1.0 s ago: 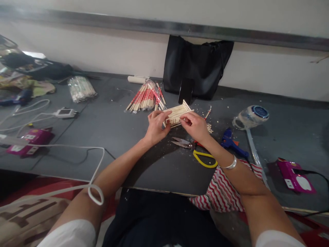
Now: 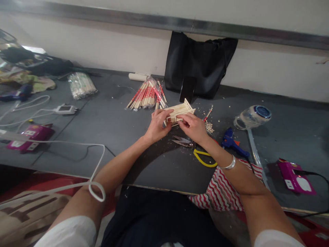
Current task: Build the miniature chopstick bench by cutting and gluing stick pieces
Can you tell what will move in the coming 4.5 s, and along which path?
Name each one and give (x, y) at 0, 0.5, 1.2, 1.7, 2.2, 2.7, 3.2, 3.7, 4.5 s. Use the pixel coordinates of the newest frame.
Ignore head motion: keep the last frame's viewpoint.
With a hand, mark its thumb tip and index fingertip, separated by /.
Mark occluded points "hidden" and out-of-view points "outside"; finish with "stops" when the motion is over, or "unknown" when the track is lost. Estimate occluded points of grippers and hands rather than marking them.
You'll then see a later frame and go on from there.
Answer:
right hand: (179, 121)/(174, 118) (173, 122)/(172, 118) (168, 114)/(170, 116) (168, 114)/(171, 117) (169, 119)/(171, 117) (170, 118)/(171, 117) (168, 116)/(171, 117) (169, 116)/(171, 116) (168, 119)/(171, 117)

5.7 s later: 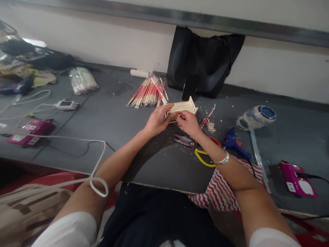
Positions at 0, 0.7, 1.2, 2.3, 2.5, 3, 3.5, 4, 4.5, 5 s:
short wooden stick piece: (175, 115) (176, 115) (174, 116) hidden hidden hidden (174, 131) (166, 122) (171, 127) hidden
red and yellow handled scissors: (194, 144) (194, 144) (194, 144) (194, 144) (194, 144) (194, 144) (195, 145) (199, 142) (192, 140) (188, 140)
left hand: (168, 116)/(173, 106) (168, 117)/(173, 105) (168, 117)/(173, 105) (176, 126)/(180, 123) (179, 134)/(184, 134) (179, 135)/(182, 135) (177, 132)/(172, 132) (171, 124)/(165, 124) (175, 130)/(171, 129) (176, 135)/(175, 135)
right hand: (171, 115)/(172, 115) (172, 117)/(173, 115) (171, 117)/(172, 115) (179, 130)/(179, 131) (181, 135)/(181, 137) (182, 135)/(180, 138) (206, 154)/(194, 140) (206, 147)/(200, 136) (183, 150)/(187, 135) (180, 150)/(185, 137)

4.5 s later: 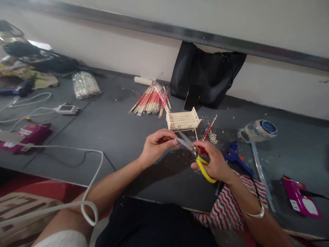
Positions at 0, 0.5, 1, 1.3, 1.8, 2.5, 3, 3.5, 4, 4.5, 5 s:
red and yellow handled scissors: (195, 152) (191, 152) (190, 152) (191, 152) (192, 152) (193, 159) stops
blue hot glue gun: (233, 154) (233, 154) (233, 154) (233, 154) (233, 154) (233, 154) (232, 152) (226, 144) (210, 160) stops
left hand: (181, 143)/(176, 141) (180, 147)/(179, 147) (180, 146)/(179, 148) (179, 147)/(179, 148) (184, 148)/(180, 150) (178, 141)/(177, 139) (178, 140)/(176, 138) (177, 137)/(174, 136) (176, 140)/(175, 139) (178, 143)/(177, 143) (178, 143)/(178, 142)
right hand: (187, 162)/(190, 147) (183, 162)/(189, 148) (183, 162)/(187, 148) (186, 159)/(187, 148) (187, 158)/(187, 147) (223, 154)/(215, 145) (234, 158)/(235, 144) (218, 148)/(211, 153) (194, 163)/(199, 163) (195, 163)/(201, 165) (194, 163)/(201, 167)

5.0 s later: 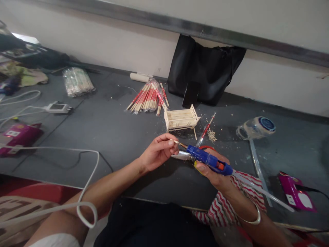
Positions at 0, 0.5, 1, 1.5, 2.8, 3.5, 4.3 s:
blue hot glue gun: (209, 159) (208, 157) (209, 157) (207, 157) (200, 159) (200, 158) (229, 154)
right hand: (194, 162)/(200, 166) (193, 159)/(202, 165) (193, 159)/(203, 164) (192, 158)/(204, 165) (186, 161)/(197, 165) (187, 160)/(198, 166) (219, 155)/(229, 158)

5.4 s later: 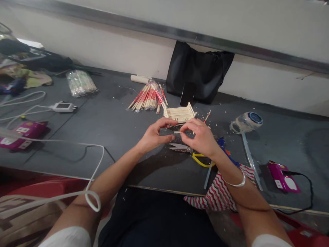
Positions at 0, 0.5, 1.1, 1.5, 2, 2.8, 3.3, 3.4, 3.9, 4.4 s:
short wooden stick piece: (178, 132) (180, 127) (173, 123) (173, 122) (174, 125) (171, 126) (168, 125) (168, 125) (171, 125) (174, 124)
left hand: (174, 138)/(177, 126) (138, 102)/(139, 109) (170, 125)/(171, 101) (168, 122)/(173, 103) (162, 112)/(160, 114) (165, 126)/(175, 109) (165, 124)/(171, 106) (164, 124)/(171, 106) (167, 126)/(173, 109) (165, 119)/(170, 113)
right hand: (181, 132)/(180, 134) (184, 128)/(183, 130) (177, 122)/(173, 124) (176, 121)/(173, 123) (177, 123)/(175, 124) (174, 128)/(172, 126) (188, 117)/(190, 123) (189, 118)/(189, 127) (174, 126)/(170, 124) (177, 124)/(174, 126)

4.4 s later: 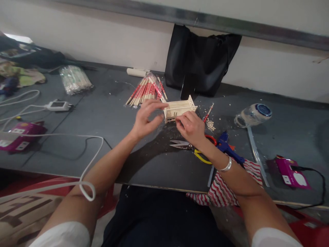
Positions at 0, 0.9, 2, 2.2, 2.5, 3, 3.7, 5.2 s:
short wooden stick piece: (174, 119) (171, 115) hidden hidden hidden (178, 113) (173, 115) (173, 114)
left hand: (164, 115)/(169, 109) (166, 118)/(170, 98) (167, 114)/(172, 101) stops
right hand: (178, 119)/(174, 122) (173, 114)/(172, 118) (172, 113)/(170, 117) (172, 114)/(170, 116) (179, 114)/(174, 112) (175, 117)/(175, 113) (170, 115)/(173, 113) (170, 115)/(171, 113)

